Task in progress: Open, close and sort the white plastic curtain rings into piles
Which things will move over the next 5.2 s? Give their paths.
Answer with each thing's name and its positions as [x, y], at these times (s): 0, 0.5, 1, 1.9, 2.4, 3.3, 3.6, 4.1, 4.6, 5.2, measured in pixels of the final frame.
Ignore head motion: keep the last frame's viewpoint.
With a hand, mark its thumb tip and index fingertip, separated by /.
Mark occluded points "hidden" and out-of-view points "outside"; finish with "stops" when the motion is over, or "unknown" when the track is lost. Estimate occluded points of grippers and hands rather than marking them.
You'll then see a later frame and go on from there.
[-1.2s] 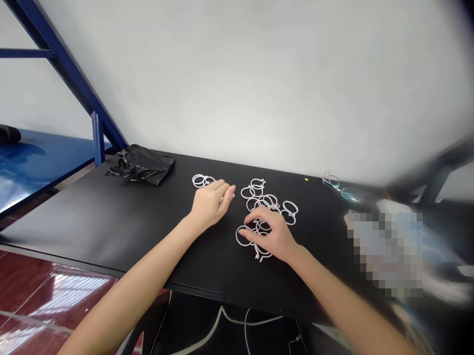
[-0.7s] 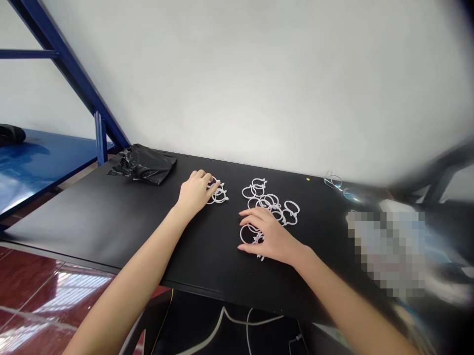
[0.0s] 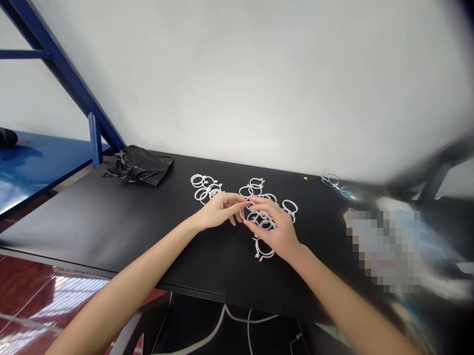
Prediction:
white plastic curtain ring: [248, 213] [245, 206] [242, 216] [205, 199] [189, 191] stops
white plastic curtain ring: [246, 191] [246, 191] [246, 191] [246, 191] [247, 190] [256, 195] [254, 203] [224, 188] [205, 178] [203, 181]
white plastic curtain ring: [256, 182] [256, 182] [256, 182] [256, 182] [256, 182] [256, 182] [256, 182] [256, 182] [257, 184] [256, 203]
left hand: [249, 203]/[251, 208] [246, 199]/[249, 203] [245, 206]/[245, 225] [209, 172]/[205, 180] [245, 196]/[248, 193] [252, 186]/[255, 193] [259, 202]/[255, 210] [222, 171]/[221, 177] [214, 171]/[214, 178] [246, 188]/[247, 191]
right hand: [249, 219]/[251, 211] [257, 212]/[253, 205] [249, 219]/[244, 224] [268, 201]/[269, 193] [272, 199]/[271, 192] [264, 204]/[262, 203] [257, 213]/[253, 220] [267, 192]/[265, 187] [258, 186]/[253, 185] [261, 201]/[259, 204]

